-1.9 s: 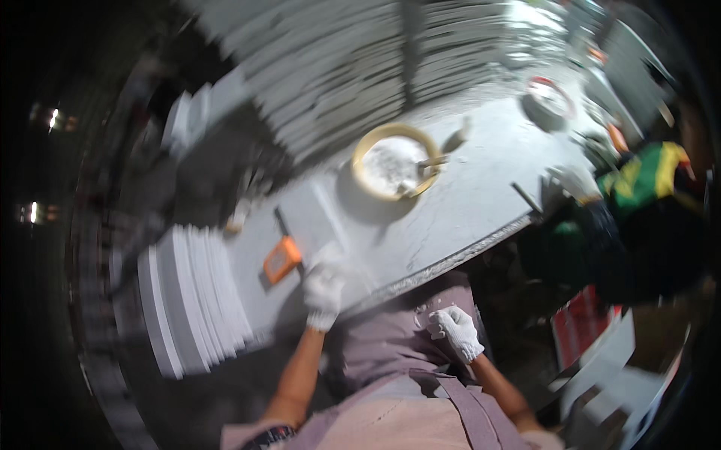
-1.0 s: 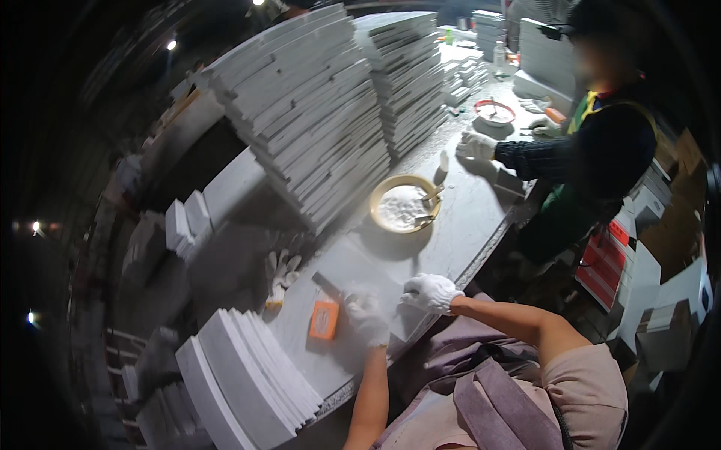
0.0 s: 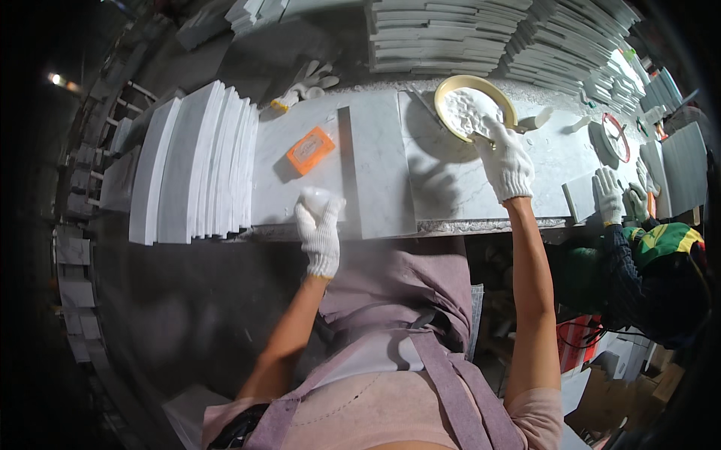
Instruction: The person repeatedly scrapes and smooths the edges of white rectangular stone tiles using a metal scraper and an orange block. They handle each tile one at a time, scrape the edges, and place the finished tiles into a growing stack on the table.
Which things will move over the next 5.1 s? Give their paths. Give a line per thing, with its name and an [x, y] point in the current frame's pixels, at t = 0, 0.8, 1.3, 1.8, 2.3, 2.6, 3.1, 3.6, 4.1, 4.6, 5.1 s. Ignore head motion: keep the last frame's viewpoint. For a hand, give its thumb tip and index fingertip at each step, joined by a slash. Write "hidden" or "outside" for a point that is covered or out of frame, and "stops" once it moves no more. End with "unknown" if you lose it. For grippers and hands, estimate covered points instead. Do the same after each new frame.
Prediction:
small translucent glue bottle: [320, 202] [333, 195] [331, 195] [308, 178] [313, 173] [318, 174] stops
flat metal scraper blade: [481, 138] [465, 134] [469, 134] [470, 159] [418, 202] [421, 199] [423, 201] [412, 173] [437, 174] [466, 213] [423, 207]
left hand: [330, 200]/[312, 196] [345, 196]/[327, 186] [343, 196]/[325, 185] [326, 177]/[302, 171] [332, 174]/[311, 173] [337, 175]/[312, 166] [339, 175]/[314, 167] [340, 174]/[313, 166] [340, 175]/[314, 168] [334, 173]/[313, 166] [341, 174]/[316, 168]
right hand: [481, 137]/[486, 122] [478, 131]/[478, 127] [481, 130]/[479, 129] [476, 152]/[476, 149] [427, 208]/[428, 198] [426, 207]/[428, 196] [426, 208]/[427, 202] [419, 179]/[422, 171] [438, 187]/[444, 173] [454, 225]/[447, 215] [422, 216]/[416, 196]

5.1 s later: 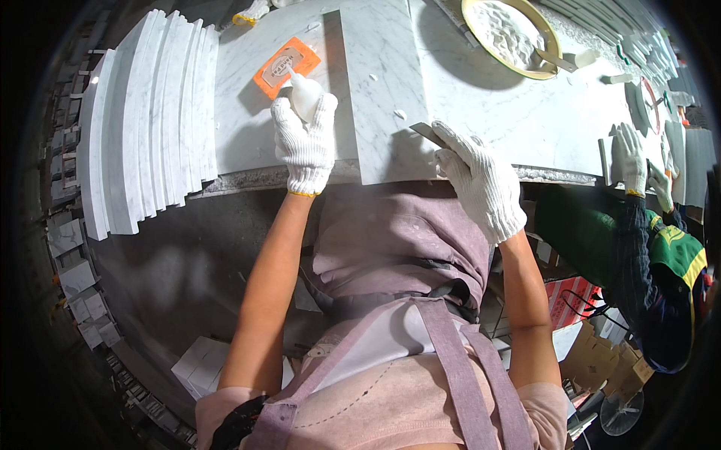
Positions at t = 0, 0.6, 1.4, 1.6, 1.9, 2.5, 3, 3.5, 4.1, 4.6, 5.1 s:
small translucent glue bottle: [304, 94] [307, 97] [307, 97] [307, 96] [307, 97] [306, 97] [330, 114] [344, 116] [355, 115] stops
flat metal scraper blade: [431, 135] [412, 117] [408, 125] [412, 120] [407, 129] [416, 138] [485, 181] [468, 161] stops
left hand: [330, 97]/[295, 91] [333, 99]/[298, 92] [333, 99]/[296, 90] [333, 99]/[296, 90] [331, 98]/[297, 90] [332, 100]/[299, 93] [341, 125]/[327, 95] [331, 121]/[347, 95] [325, 116]/[352, 94] [330, 114]/[356, 95] [331, 112]/[358, 95]
right hand: [443, 157]/[435, 128] [428, 140]/[416, 113] [431, 148]/[415, 123] [433, 148]/[419, 126] [425, 159]/[413, 131] [435, 170]/[421, 139] [478, 202]/[485, 178] [462, 186]/[468, 162] stops

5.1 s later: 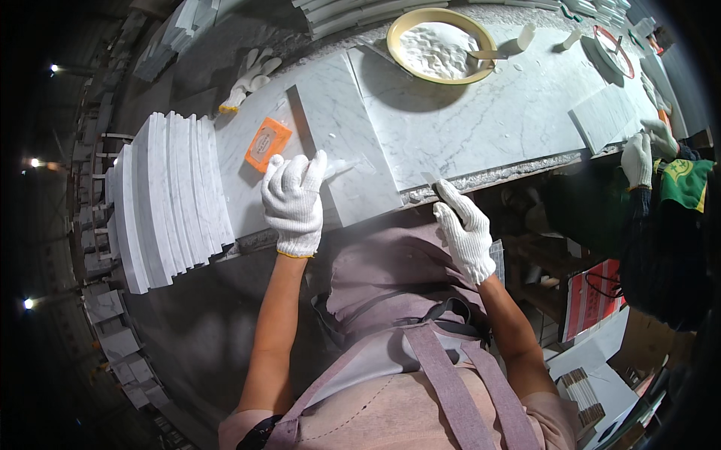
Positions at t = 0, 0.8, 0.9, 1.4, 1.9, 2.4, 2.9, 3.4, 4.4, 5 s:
small translucent glue bottle: [330, 169] [329, 168] [328, 168] [291, 171] [294, 175] [299, 175] stops
flat metal scraper blade: [434, 182] [439, 185] [438, 183] [445, 75] [433, 65] [382, 115] [349, 130] [340, 138] stops
left hand: [309, 173]/[321, 154] [306, 177]/[318, 154] [306, 176]/[315, 154] [302, 173]/[280, 162] [308, 175]/[286, 170] stops
right hand: [435, 206]/[437, 186] [439, 204]/[448, 176] [440, 202]/[448, 173] [457, 83]/[450, 67] [446, 66]/[437, 65] [395, 121]/[393, 107] [362, 143]/[355, 123] [356, 150]/[351, 133] [369, 159]/[353, 141] [362, 149]/[351, 138]

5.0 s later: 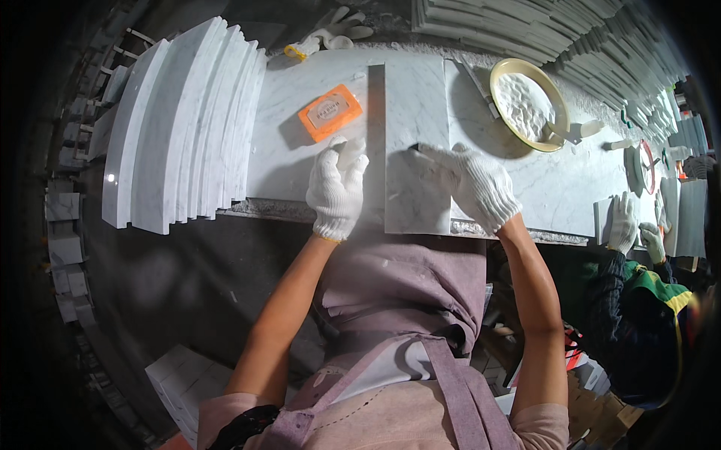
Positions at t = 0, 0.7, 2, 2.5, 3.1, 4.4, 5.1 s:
small translucent glue bottle: [350, 153] [356, 144] [368, 138] [372, 137] [361, 138] [343, 149] [347, 148]
flat metal scraper blade: [418, 148] [469, 144] [473, 151] [473, 151] [490, 151] [457, 123] [425, 123]
left hand: [363, 160]/[338, 144] [359, 158]/[346, 133] [345, 143]/[360, 123] [346, 141]/[362, 123] [346, 149]/[349, 122] [352, 155]/[332, 138] [355, 155]/[335, 138]
right hand: [436, 166]/[424, 148] [474, 170]/[475, 141] [473, 178]/[479, 153] [473, 179]/[479, 154] [491, 178]/[499, 152] [473, 133]/[468, 118] [436, 141]/[433, 120]

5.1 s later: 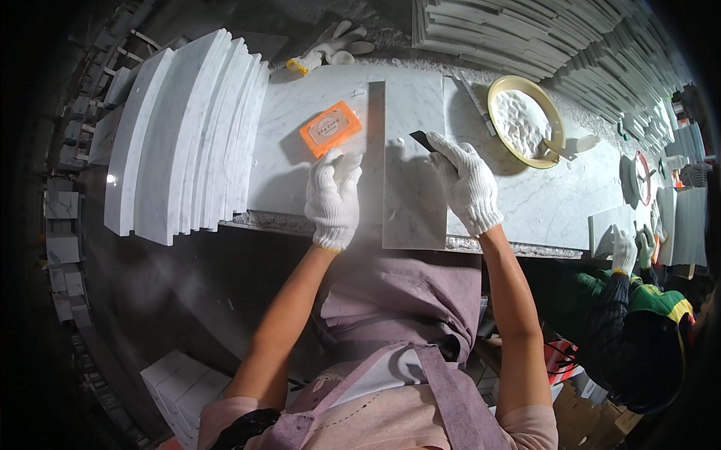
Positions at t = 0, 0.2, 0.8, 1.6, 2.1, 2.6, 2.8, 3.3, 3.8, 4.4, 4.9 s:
small translucent glue bottle: [347, 164] [347, 164] [347, 163] [348, 164] [348, 161] [363, 147] [363, 145] [371, 144] [371, 144] [371, 145] [361, 150]
flat metal scraper blade: [424, 141] [417, 150] [407, 144] [414, 140] [432, 143] [473, 158] [473, 158] [472, 157] [473, 157] [473, 158] [478, 165]
left hand: [354, 171]/[335, 154] [355, 170]/[336, 155] [354, 171]/[335, 156] [356, 171]/[336, 155] [354, 169]/[339, 147] [340, 158]/[348, 132] [341, 158]/[351, 130] [344, 151]/[357, 130] [342, 151]/[356, 130] [343, 153]/[356, 131] [347, 162]/[348, 137]
right hand: [433, 159]/[431, 138] [428, 168]/[427, 146] [423, 165]/[416, 148] [429, 159]/[419, 140] [450, 170]/[442, 147] [473, 183]/[477, 160] [473, 183]/[477, 159] [473, 182]/[478, 159] [474, 182]/[479, 159] stops

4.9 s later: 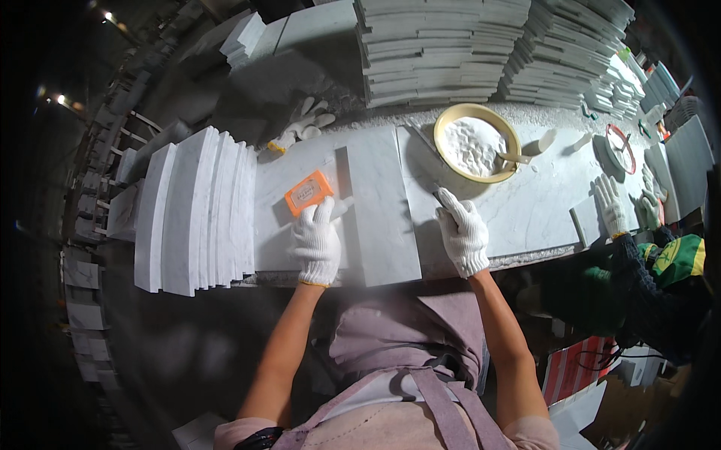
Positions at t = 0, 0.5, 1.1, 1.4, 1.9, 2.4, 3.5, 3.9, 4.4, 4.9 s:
small translucent glue bottle: [337, 208] [327, 211] [319, 186] [317, 190] stops
flat metal scraper blade: [439, 197] [498, 264] [481, 231] [474, 210] [468, 204] [465, 205] [459, 212] [445, 213] [430, 218] [425, 220]
left hand: [331, 220]/[326, 199] [343, 217]/[327, 206] [331, 188]/[317, 183] [332, 190]/[316, 183] [332, 192]/[315, 181] [328, 193]/[305, 176] [308, 232]/[291, 221] [301, 230]/[292, 222] [297, 230]/[290, 224] [295, 231]/[288, 224]
right hand: [443, 212]/[443, 190] [495, 282]/[500, 256] [482, 248]/[477, 247] [466, 225]/[474, 210] [466, 218]/[473, 207] [464, 219]/[469, 210] [457, 225]/[462, 213] [448, 228]/[450, 217] [435, 230]/[436, 223] [432, 233]/[431, 225]

